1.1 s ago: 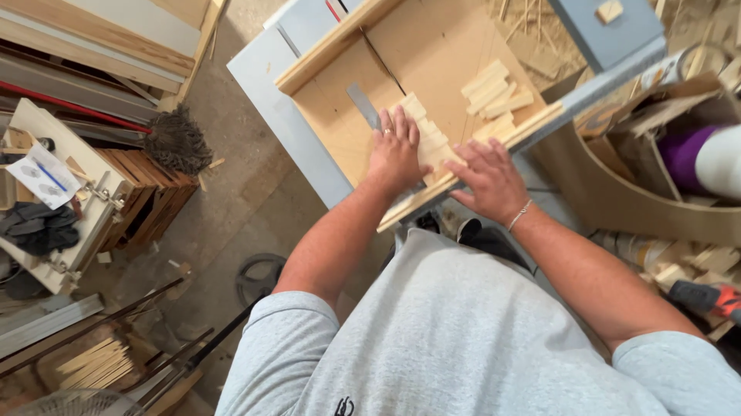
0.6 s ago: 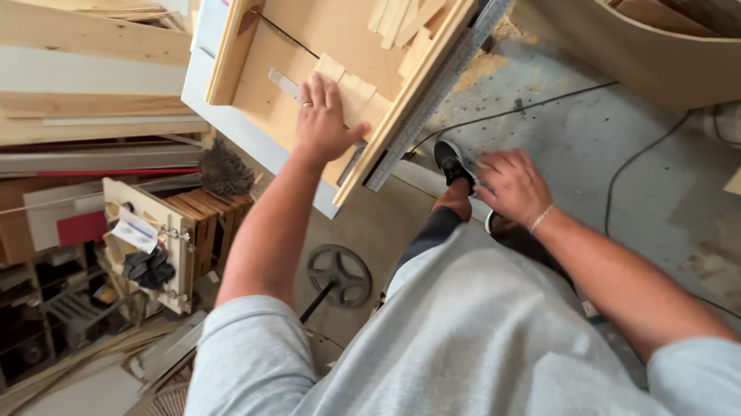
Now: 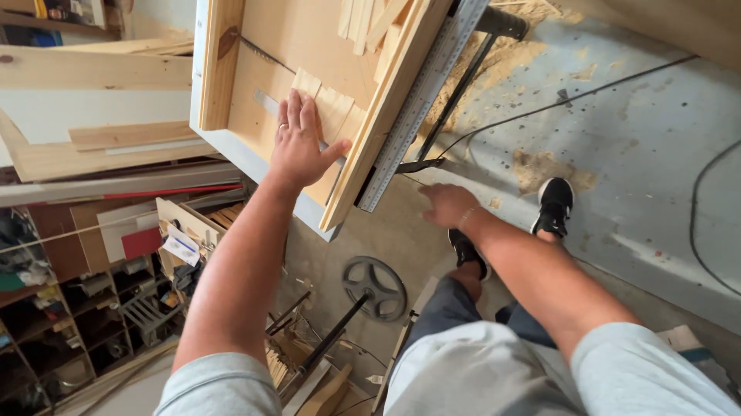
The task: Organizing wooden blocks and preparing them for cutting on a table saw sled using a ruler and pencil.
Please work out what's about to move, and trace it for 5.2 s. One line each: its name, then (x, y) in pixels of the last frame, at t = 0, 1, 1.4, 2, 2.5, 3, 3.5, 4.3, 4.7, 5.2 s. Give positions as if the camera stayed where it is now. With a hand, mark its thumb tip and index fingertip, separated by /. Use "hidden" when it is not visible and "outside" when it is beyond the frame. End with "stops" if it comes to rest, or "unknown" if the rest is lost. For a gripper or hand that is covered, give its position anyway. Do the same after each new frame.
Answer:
wooden crosscut sled: (301, 72) (301, 72) (301, 72) (292, 73) (294, 71) (288, 72) (276, 62) (250, 47) (245, 42) (238, 40)
row of pale wooden blocks: (330, 118) (324, 120) (328, 119) (319, 119) (318, 115) (319, 108) (308, 98) (287, 84) (278, 80) (275, 79)
metal try square ruler: (272, 107) (256, 121) (256, 118) (255, 119) (257, 112) (260, 108) (248, 98) (228, 83) (220, 78) (219, 78)
left hand: (353, 148)/(309, 101) (345, 154)/(301, 105) (347, 156)/(304, 108) (342, 159)/(302, 108) (339, 156)/(301, 104) (341, 151)/(303, 99) (328, 142)/(290, 91) (306, 123)/(268, 74) (298, 119)/(261, 70) (296, 116)/(258, 68)
right hand: (419, 214)/(422, 191) (360, 209)/(368, 185) (379, 205)/(388, 185) (375, 155)/(364, 123) (374, 146)/(369, 119) (376, 117)/(364, 98) (357, 101)/(348, 83) (327, 82)/(316, 63) (324, 78)/(313, 57) (322, 77)/(311, 53)

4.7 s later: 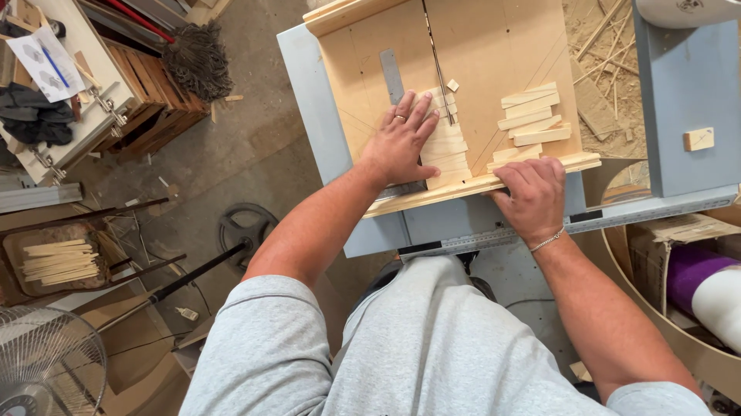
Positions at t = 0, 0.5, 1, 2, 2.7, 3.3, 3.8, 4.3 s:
wooden crosscut sled: (445, 87) (440, 79) (440, 85) (448, 120) (449, 135) stops
row of pale wooden blocks: (445, 141) (440, 136) (438, 135) (445, 175) (448, 189) (448, 187) (448, 188) (440, 183)
metal try square ruler: (394, 81) (391, 77) (389, 78) (396, 119) (403, 132) stops
left hand: (433, 180)/(435, 116) (431, 175)/(433, 111) (431, 176)/(433, 113) (437, 213)/(439, 154) (443, 225)/(445, 167) (443, 224)/(445, 165) (441, 226)/(440, 171) (427, 186)/(424, 162)
right hand: (484, 184)/(497, 172) (482, 181)/(497, 168) (485, 183)/(496, 169) (500, 221)/(505, 207) (463, 185)/(463, 175) (459, 185)/(450, 162) (454, 186)/(450, 164) (448, 186)/(447, 164)

